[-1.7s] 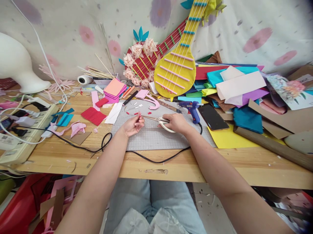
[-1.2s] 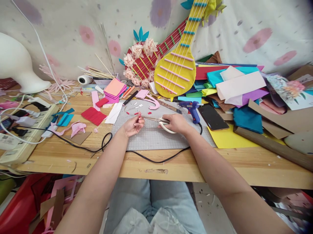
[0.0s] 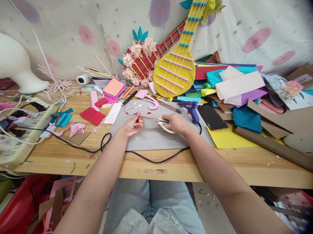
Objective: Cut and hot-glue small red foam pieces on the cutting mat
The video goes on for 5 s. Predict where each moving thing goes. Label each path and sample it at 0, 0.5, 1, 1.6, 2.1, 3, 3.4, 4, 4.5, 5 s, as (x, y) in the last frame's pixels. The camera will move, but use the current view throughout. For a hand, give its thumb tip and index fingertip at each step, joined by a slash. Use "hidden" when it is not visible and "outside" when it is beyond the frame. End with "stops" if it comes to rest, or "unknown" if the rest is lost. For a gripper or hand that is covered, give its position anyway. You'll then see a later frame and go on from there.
white-handled scissors: (160, 121) (161, 119) (163, 117) (161, 121) (161, 121) (168, 114) (170, 115) (173, 115) stops
left hand: (139, 113)/(140, 118) (139, 113)/(141, 117) (140, 114)/(141, 114) (140, 114)/(141, 115) (140, 115)/(141, 115) (140, 114)/(141, 115) (145, 114)/(143, 115) (138, 110)/(136, 113) (133, 107)/(133, 113) (124, 106)/(120, 108)
right hand: (157, 126)/(164, 124) (159, 123)/(166, 122) (162, 121)/(169, 121) (158, 125)/(165, 125) (158, 125)/(166, 125) (169, 119)/(172, 115) (169, 116)/(172, 111) (154, 121)/(152, 122) (156, 119)/(154, 120) (150, 119)/(150, 121)

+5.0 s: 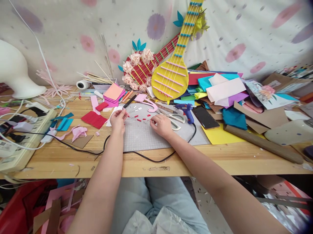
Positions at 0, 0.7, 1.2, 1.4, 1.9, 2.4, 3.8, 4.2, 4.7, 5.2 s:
left hand: (126, 108)/(122, 111) (119, 109)/(119, 109) (119, 109)/(121, 116) (129, 116)/(123, 115) (128, 124)/(128, 123) (126, 109)/(125, 111) (131, 112)/(131, 113) (124, 110)/(123, 115) (134, 114)/(131, 112) (131, 114)/(131, 112)
right hand: (151, 120)/(151, 122) (135, 115)/(136, 115) (138, 121)/(137, 119) (142, 120)/(141, 118) (143, 118)/(141, 116) (134, 113)/(134, 111) (143, 109)/(138, 106) (147, 107)/(142, 104) (154, 114)/(152, 110) (154, 111)/(153, 111)

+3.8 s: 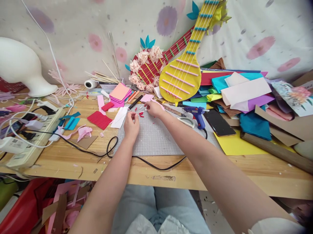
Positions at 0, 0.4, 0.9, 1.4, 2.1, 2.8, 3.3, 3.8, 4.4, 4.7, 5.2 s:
red foam sheet: (100, 120) (100, 120) (100, 120) (100, 120) (95, 117) (98, 110) (161, 123) (169, 128) (169, 127) (162, 123) (164, 117)
left hand: (136, 115)/(136, 115) (129, 112)/(128, 117) (140, 116)/(136, 114) (136, 116)/(136, 114) (117, 122)/(112, 119) (101, 110)/(98, 113) (156, 111)/(154, 113) (152, 123)/(150, 123) (147, 120)/(145, 120) (156, 120)/(152, 120) (153, 120)/(150, 121)
right hand: (149, 110)/(144, 107) (154, 109)/(148, 105) (160, 116)/(158, 112) (161, 113)/(160, 114) (167, 112)/(166, 115) (165, 113)/(166, 118) (158, 117)/(157, 114) (165, 121)/(166, 124) (168, 119)/(167, 122) (166, 115)/(166, 115) (172, 114)/(177, 113)

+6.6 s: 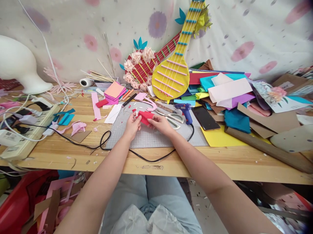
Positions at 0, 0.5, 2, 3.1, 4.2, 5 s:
white-handled scissors: (170, 118) (170, 118) (167, 116) (165, 115) (147, 117) (146, 116)
red foam sheet: (145, 118) (148, 124) (139, 112) (130, 113) stops
small white stick: (136, 113) (145, 122) (132, 113) (128, 111) (129, 112) (130, 112)
left hand: (143, 115)/(139, 115) (150, 125)/(147, 121) (140, 116)/(137, 116) (135, 113)/(134, 113) (135, 114)/(132, 117) (137, 115)/(134, 117)
right hand: (146, 120)/(148, 123) (147, 123)/(145, 116) (169, 119)/(171, 114) (163, 120)/(166, 118) (145, 114)/(148, 126) (144, 115)/(147, 124)

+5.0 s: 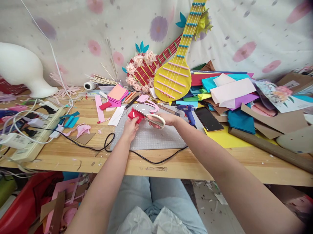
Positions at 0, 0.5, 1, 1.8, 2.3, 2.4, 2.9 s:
white-handled scissors: (149, 118) (163, 123) stops
blue hot glue gun: (187, 110) (187, 110) (187, 110) (187, 110) (188, 111) (188, 111) (170, 114)
red foam sheet: (135, 116) (125, 113) (133, 115) (153, 101) stops
red foam rectangle: hidden (141, 120) (141, 120) (141, 120) (145, 123) stops
small white stick: (134, 114) (122, 113) (132, 115) (134, 113) (144, 115) (145, 116) (146, 117)
left hand: (140, 117)/(137, 119) (130, 112)/(128, 115) (138, 117)/(134, 113) (137, 118)/(135, 116) (143, 119)/(145, 120) (143, 119)/(145, 120) (146, 122)/(147, 121)
right hand: (147, 117)/(150, 126) (167, 126)/(169, 124) (140, 122)/(142, 120) (160, 108)/(163, 111) (188, 113)/(192, 115) (183, 112)/(187, 115) (166, 117)/(167, 119)

